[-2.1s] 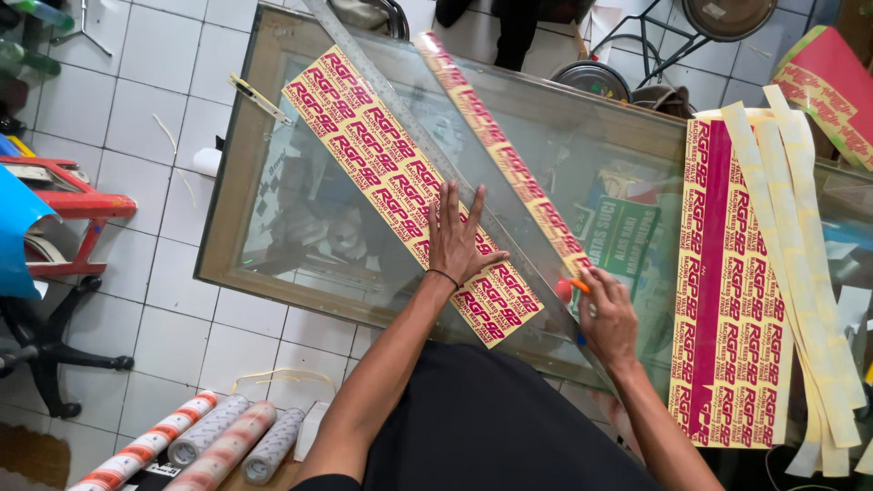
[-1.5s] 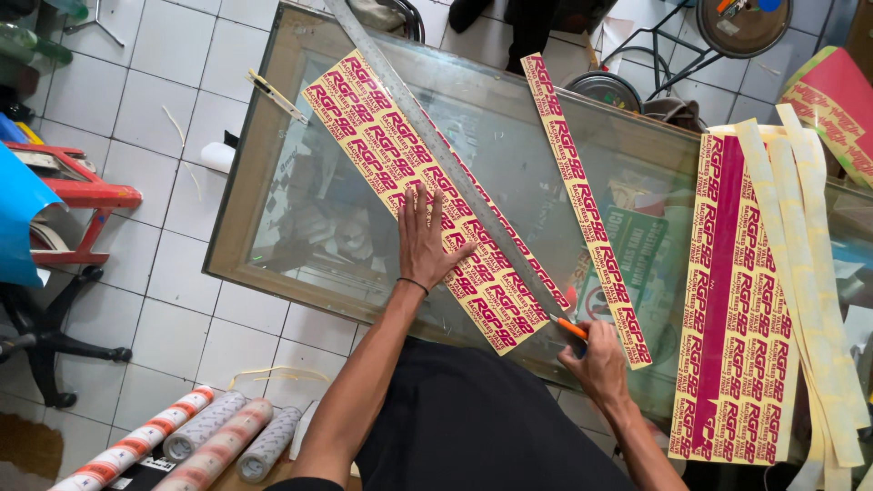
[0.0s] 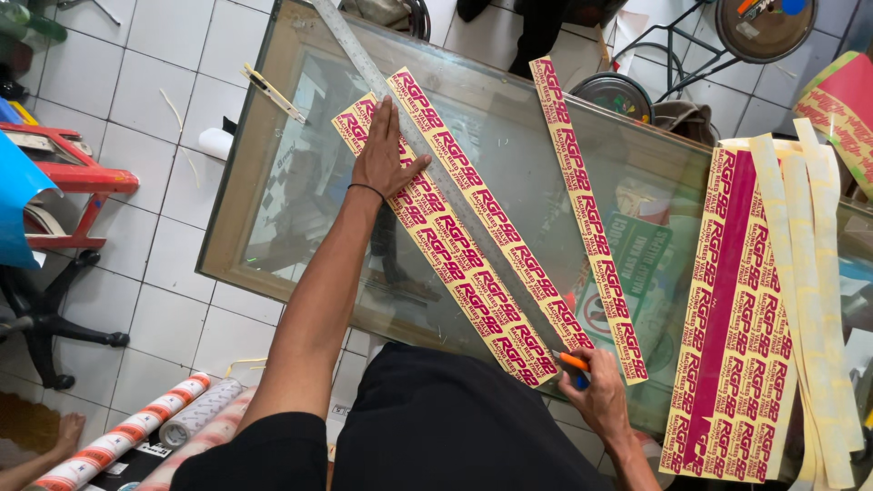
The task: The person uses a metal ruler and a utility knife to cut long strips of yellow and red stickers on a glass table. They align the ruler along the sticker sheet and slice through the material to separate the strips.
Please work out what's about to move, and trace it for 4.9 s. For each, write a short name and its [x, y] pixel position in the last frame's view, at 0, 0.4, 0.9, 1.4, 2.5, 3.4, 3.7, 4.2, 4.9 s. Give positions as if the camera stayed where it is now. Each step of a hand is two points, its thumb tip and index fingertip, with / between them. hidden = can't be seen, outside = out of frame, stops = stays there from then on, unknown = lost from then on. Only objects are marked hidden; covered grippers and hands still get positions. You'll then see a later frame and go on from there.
long metal ruler: [439, 177] [439, 176] [443, 178] [444, 178] [423, 155] [419, 168] [423, 163] [432, 164] [445, 182]
orange utility knife: [574, 361] [574, 362] [575, 362] [575, 364] [432, 122] [411, 119] [468, 207] [490, 232] [489, 220]
left hand: [431, 155]/[392, 103] [434, 156]/[393, 103] [444, 188]/[396, 104] [443, 188]/[394, 105] [443, 184]/[394, 105] [427, 182]/[395, 108] [442, 187]/[393, 103] [441, 189]/[415, 103] [508, 279]/[467, 208]
right hand: [564, 374]/[574, 356] [564, 373]/[575, 356] [565, 372]/[575, 355] [565, 373]/[574, 354] [436, 141]/[435, 125] [416, 136]/[416, 132] [477, 231]/[471, 219] [497, 255]/[492, 237] [499, 242]/[493, 238]

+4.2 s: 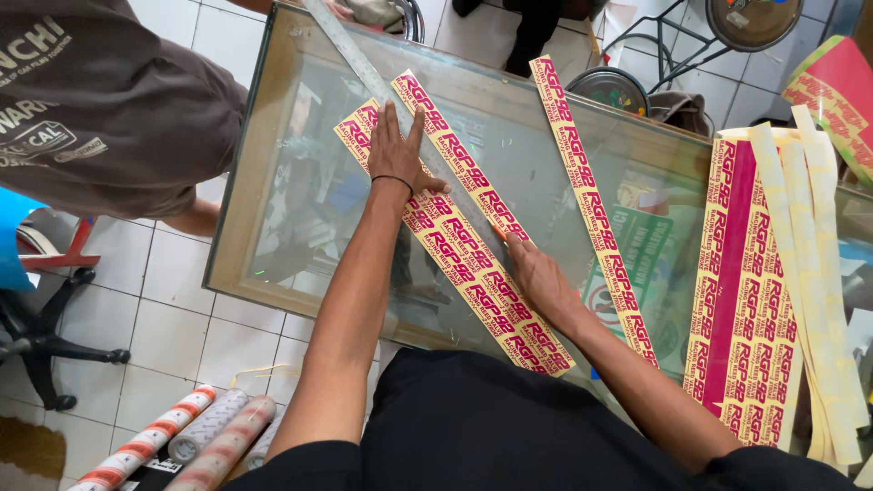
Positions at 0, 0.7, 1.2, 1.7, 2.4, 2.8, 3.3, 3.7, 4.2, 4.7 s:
long metal ruler: [439, 168] [454, 186] [442, 163] [443, 170] [444, 168] [446, 170] [453, 173] [450, 164] [453, 172] [432, 166]
orange utility knife: [501, 233] [499, 221] [468, 174] [470, 174] [509, 233] [577, 334] [573, 288] [587, 291] [595, 354] [559, 340]
yellow and red sticker sheet: [457, 237] [457, 237] [457, 237] [457, 237] [457, 237] [457, 237] [423, 195] [424, 197] [426, 197] [448, 206]
yellow and red sticker strip: hidden hidden hidden hidden hidden [469, 167] [484, 165] [490, 172] [573, 217] [573, 217]
left hand: [448, 192]/[419, 108] [520, 279]/[477, 211] [490, 237]/[470, 198] [524, 276]/[475, 202] [522, 273]/[475, 201] [521, 278]/[475, 207] [522, 280]/[506, 205] [522, 281]/[493, 203] [523, 271]/[491, 204] [492, 271]/[447, 210]
right hand: [509, 256]/[503, 238] [510, 243]/[503, 239] [484, 189]/[482, 191] [481, 190]/[475, 190] [516, 258]/[509, 245] [593, 358]/[580, 335] [553, 304]/[577, 277] [582, 301]/[593, 295] [583, 374]/[600, 343] [559, 364]/[569, 344]

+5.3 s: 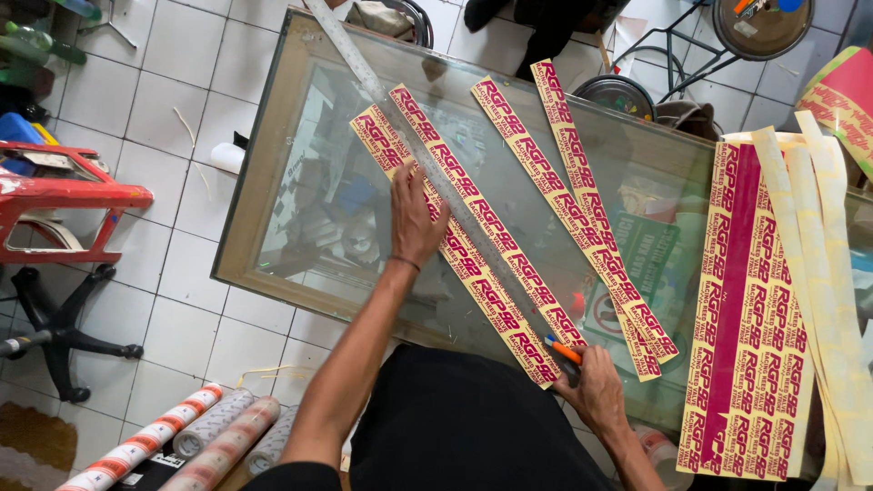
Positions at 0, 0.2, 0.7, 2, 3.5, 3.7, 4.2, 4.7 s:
long metal ruler: [438, 179] [435, 176] [437, 183] [433, 178] [415, 158] [410, 160] [411, 171] [421, 168]
orange utility knife: [566, 352] [568, 360] [571, 366] [572, 366] [407, 104] [394, 100] [400, 121] [479, 232]
left hand: [445, 198]/[424, 169] [428, 164]/[393, 112] [429, 167]/[394, 119] [444, 201]/[396, 119] stops
right hand: [561, 373]/[574, 355] [568, 382]/[577, 362] [567, 388]/[578, 365] [569, 386]/[575, 364] [411, 116]/[414, 111] [397, 112]/[402, 109] [409, 140]/[410, 129] [486, 251]/[484, 236]

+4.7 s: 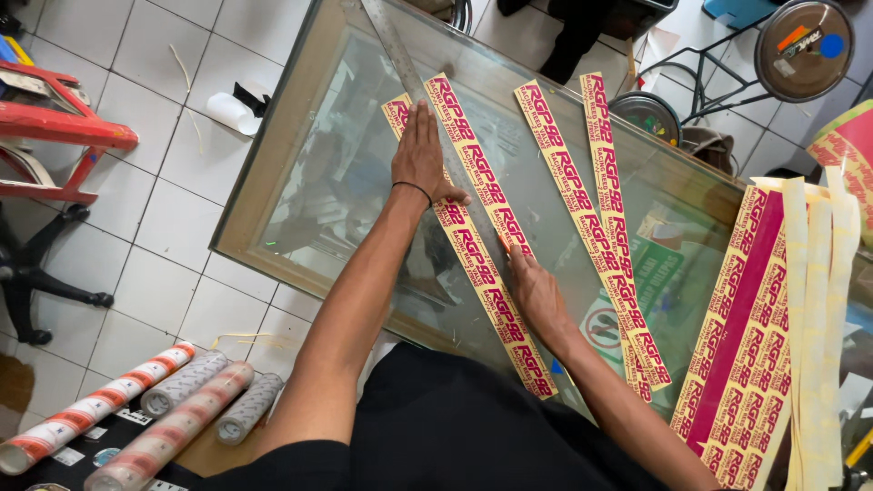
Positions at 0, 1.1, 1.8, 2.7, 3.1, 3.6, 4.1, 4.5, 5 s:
long metal ruler: [454, 169] [464, 178] [461, 164] [460, 168] [459, 158] [459, 159] [465, 171] [466, 162] [479, 180]
orange utility knife: [506, 245] [508, 238] [483, 178] [484, 179] [484, 187] [543, 322] [581, 356] [562, 313] [679, 367]
yellow and red sticker sheet: [480, 240] [480, 240] [480, 240] [480, 240] [480, 240] [480, 240] [480, 240] [451, 194] [461, 204]
yellow and red sticker strip: hidden hidden hidden hidden hidden [492, 178] [492, 178] [500, 172] [578, 229]
left hand: [473, 202]/[434, 112] [518, 295]/[487, 214] [515, 281]/[481, 203] [517, 288]/[481, 204] [516, 283]/[481, 203] [514, 281]/[480, 203] [518, 284]/[492, 201] [518, 286]/[514, 206] [524, 293]/[507, 213]
right hand: [511, 266]/[509, 249] [511, 261]/[507, 255] [487, 193]/[488, 186] [490, 202]/[489, 185] [491, 203]/[489, 194] [545, 345]/[545, 323] [580, 378]/[582, 360] [549, 320]/[566, 307] [662, 372]/[681, 364]

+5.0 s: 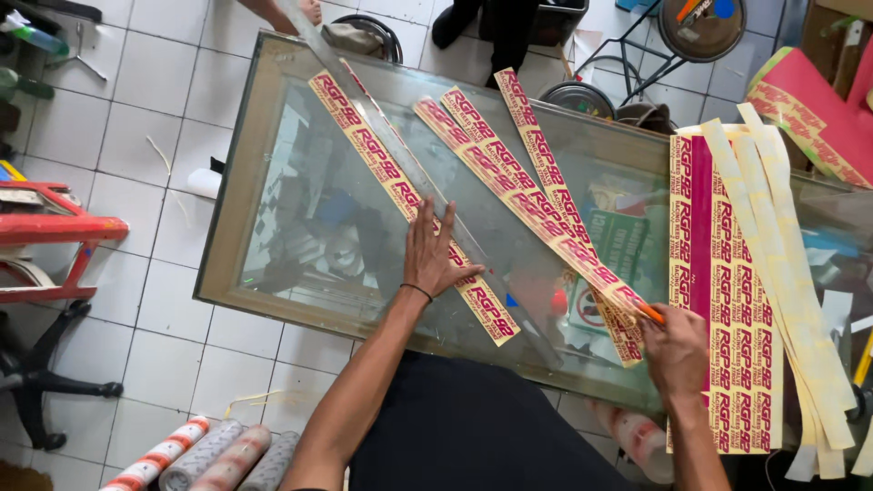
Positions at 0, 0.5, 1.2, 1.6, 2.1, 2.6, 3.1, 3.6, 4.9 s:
long metal ruler: [420, 177] [421, 180] [419, 197] [418, 196] [416, 197] [416, 195] [417, 195] [418, 197] [425, 204]
orange utility knife: [651, 312] [532, 339] [572, 380] [566, 378] stops
yellow and red sticker sheet: [412, 205] [432, 212] [457, 233] stops
yellow and red sticker strip: [529, 207] [552, 226] stops
left hand: [486, 272]/[453, 201] [445, 247]/[415, 206] [416, 199]/[386, 169] [410, 175]/[372, 138] [408, 175]/[370, 137] [408, 174]/[372, 136] [407, 173]/[372, 135] [420, 187]/[370, 137] [428, 218]/[375, 139]
right hand: [637, 321]/[652, 309] [532, 355]/[539, 332] [569, 401]/[576, 379] [556, 392]/[564, 371] [552, 386]/[561, 369] stops

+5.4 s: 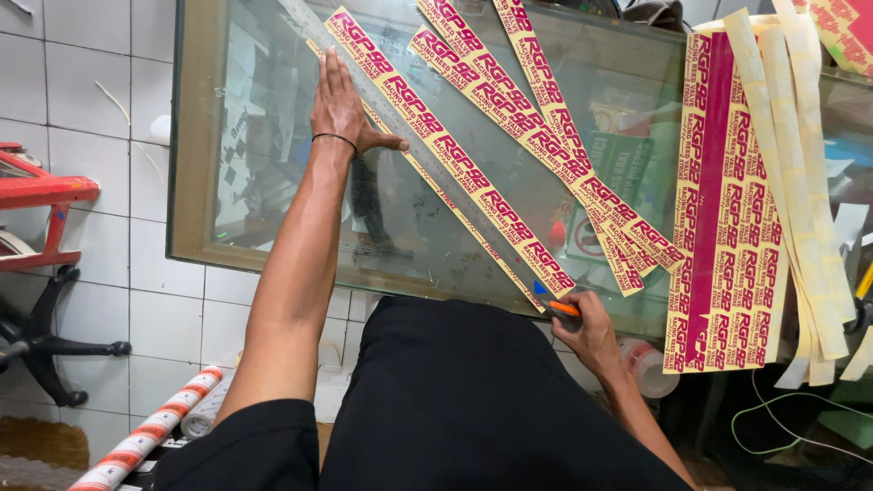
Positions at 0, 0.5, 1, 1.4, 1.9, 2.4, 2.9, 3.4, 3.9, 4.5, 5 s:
long metal ruler: [406, 134] [407, 135] [399, 131] [395, 125] [373, 106] [375, 119] [392, 122] [395, 124] [385, 121] [370, 98] [368, 96]
orange utility knife: [563, 308] [564, 309] [567, 288] [417, 73] [328, 22] [349, 59] [447, 174] [451, 173] [450, 173] [405, 115] [404, 114]
left hand: [409, 150]/[341, 59] [409, 151]/[342, 60] [410, 151]/[341, 59] [408, 148]/[339, 59] [375, 114]/[333, 53] [360, 99]/[339, 62] [405, 153]/[338, 60] [406, 151]/[363, 51] [479, 238]/[428, 168] [437, 190]/[389, 114] [466, 217]/[407, 139]
right hand: [555, 320]/[560, 302] [555, 321]/[560, 301] [556, 294]/[558, 282] [424, 102]/[419, 78] [338, 39]/[335, 25] [366, 85]/[360, 65] [467, 202]/[459, 178] [470, 203]/[461, 177] [463, 193]/[457, 179] [420, 131]/[417, 130] [419, 129]/[415, 125]

